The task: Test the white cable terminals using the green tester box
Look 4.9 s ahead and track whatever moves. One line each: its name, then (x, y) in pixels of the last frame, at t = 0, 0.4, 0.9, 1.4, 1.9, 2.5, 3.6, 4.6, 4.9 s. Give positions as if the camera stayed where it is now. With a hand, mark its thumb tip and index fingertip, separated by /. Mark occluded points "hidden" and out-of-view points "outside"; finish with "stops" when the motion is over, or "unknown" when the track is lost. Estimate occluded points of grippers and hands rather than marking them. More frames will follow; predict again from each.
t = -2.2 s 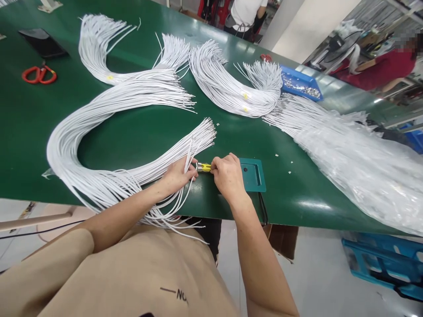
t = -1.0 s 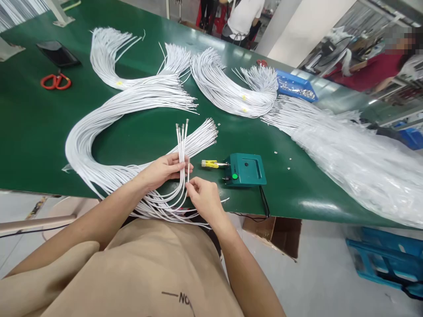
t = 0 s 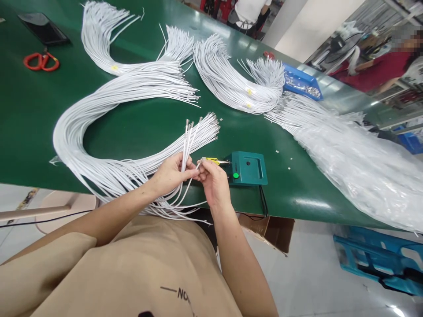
left hand: (200, 172)/(191, 166) (199, 169)/(190, 165) (200, 170)/(189, 167) (197, 170)/(189, 164) (197, 169)/(189, 163) (199, 170)/(205, 159) (201, 166)/(201, 156) (198, 167)/(196, 159) (192, 155)/(189, 149)
right hand: (203, 161)/(201, 166) (201, 161)/(198, 162) (200, 161)/(199, 161) (201, 164)/(200, 161) (209, 157)/(203, 156) (202, 168)/(198, 173) (221, 161)/(217, 163) (180, 188)/(185, 192) (179, 192)/(184, 204)

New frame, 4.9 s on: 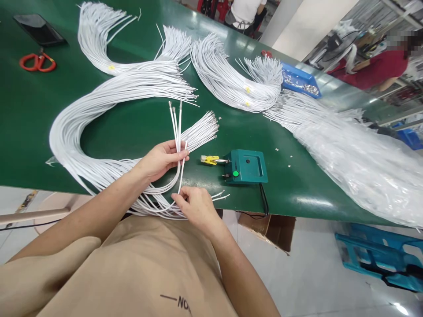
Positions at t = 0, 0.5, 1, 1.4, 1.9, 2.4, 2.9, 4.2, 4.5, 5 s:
handful of white cables: (179, 167) (182, 170) (184, 170) (184, 169) (188, 170) (190, 170) (190, 165) (187, 168) stops
left hand: (190, 154)/(187, 147) (199, 172)/(192, 163) (201, 170)/(189, 166) (199, 170)/(189, 166) (202, 170)/(207, 154) (200, 161)/(203, 157) (203, 161)/(203, 152) (199, 159)/(195, 164) (198, 164)/(198, 170) (198, 163)/(199, 158)
right hand: (178, 191)/(184, 203) (202, 155)/(201, 160) (211, 151)/(203, 152) (208, 155)/(201, 158) (205, 161)/(203, 159) (206, 161)/(201, 164) (217, 162)/(213, 157) (180, 198)/(178, 202) (190, 190)/(191, 198) (201, 155)/(202, 159)

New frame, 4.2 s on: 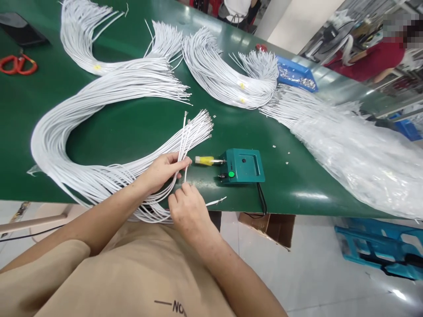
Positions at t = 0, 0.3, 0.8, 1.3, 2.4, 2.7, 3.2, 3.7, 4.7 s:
left hand: (191, 161)/(188, 166) (190, 167)/(191, 173) (189, 166)/(191, 160) (190, 168)/(181, 166) (191, 168)/(195, 157) (193, 167)/(195, 157) (198, 163)/(195, 154) (197, 165)/(194, 156) (191, 172)/(196, 172)
right hand: (174, 203)/(172, 206) (182, 194)/(184, 203) (191, 158)/(193, 161) (194, 160)/(191, 163) (195, 162)/(191, 167) (199, 162)/(196, 162) (214, 161)/(211, 162) (212, 157)/(210, 153) (198, 150)/(199, 155)

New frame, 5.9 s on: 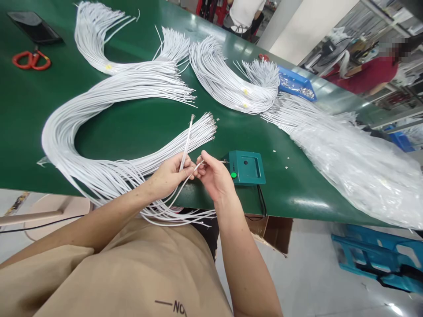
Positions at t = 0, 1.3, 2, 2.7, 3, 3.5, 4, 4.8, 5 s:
left hand: (196, 168)/(185, 168) (193, 164)/(186, 163) (202, 162)/(201, 152) (201, 165)/(199, 156) (200, 166)/(198, 156) (198, 166)/(194, 159) (196, 171)/(193, 158) (197, 172)/(197, 153) (197, 172)/(198, 157)
right hand: (203, 150)/(199, 160) (201, 156)/(196, 158) (210, 158)/(207, 153) (219, 159)/(213, 161) (216, 157)/(212, 154) (177, 194)/(177, 197) (204, 165)/(199, 166) (206, 157)/(197, 162) (200, 163)/(196, 166)

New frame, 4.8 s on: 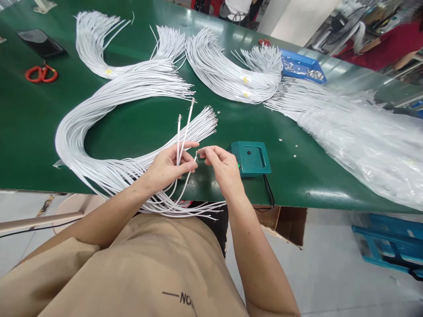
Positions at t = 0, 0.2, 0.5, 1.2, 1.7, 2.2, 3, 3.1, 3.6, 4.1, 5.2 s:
handful of white cables: (180, 171) (180, 171) (180, 170) (184, 170) (188, 163) (189, 162) (179, 168) (178, 167) (183, 174) (177, 178) (179, 174)
left hand: (199, 164)/(198, 146) (198, 164)/(199, 150) (199, 163)/(199, 150) (200, 164)/(201, 153) (204, 156)/(202, 149) (202, 157)/(200, 148) (197, 161)/(196, 155) (195, 159)/(195, 158) (194, 169)/(200, 170) (192, 168)/(193, 157) (194, 163)/(195, 168)
right hand: (206, 149)/(199, 154) (201, 155)/(198, 159) (205, 154)/(201, 158) (202, 157)/(200, 162) (218, 153)/(215, 152) (223, 153)/(217, 155) (181, 185)/(180, 188) (179, 194)/(178, 196) (199, 138)/(203, 146) (218, 132)/(213, 138) (199, 144)/(198, 156)

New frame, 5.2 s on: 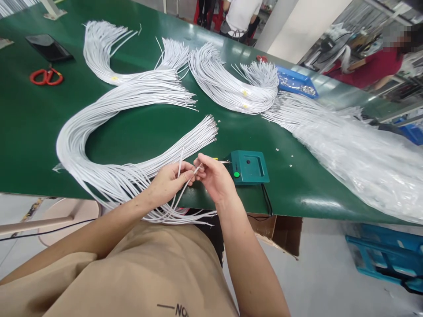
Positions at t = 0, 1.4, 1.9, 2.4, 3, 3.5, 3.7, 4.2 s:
handful of white cables: (181, 182) (187, 179) (190, 175) (190, 177) (181, 179) (189, 185) (186, 188) (184, 186)
left hand: (196, 171)/(197, 176) (200, 167)/(203, 158) (205, 164)/(202, 155) (205, 167)/(202, 158) (200, 164)/(198, 162) (205, 180)/(201, 183) (200, 175)/(198, 171) (197, 176)/(193, 172)
right hand: (202, 153)/(200, 165) (203, 163)/(200, 170) (222, 162)/(218, 164) (219, 159)/(216, 157) (186, 199)/(184, 203) (193, 163)/(199, 168) (195, 162)/(199, 169) (201, 160)/(204, 161)

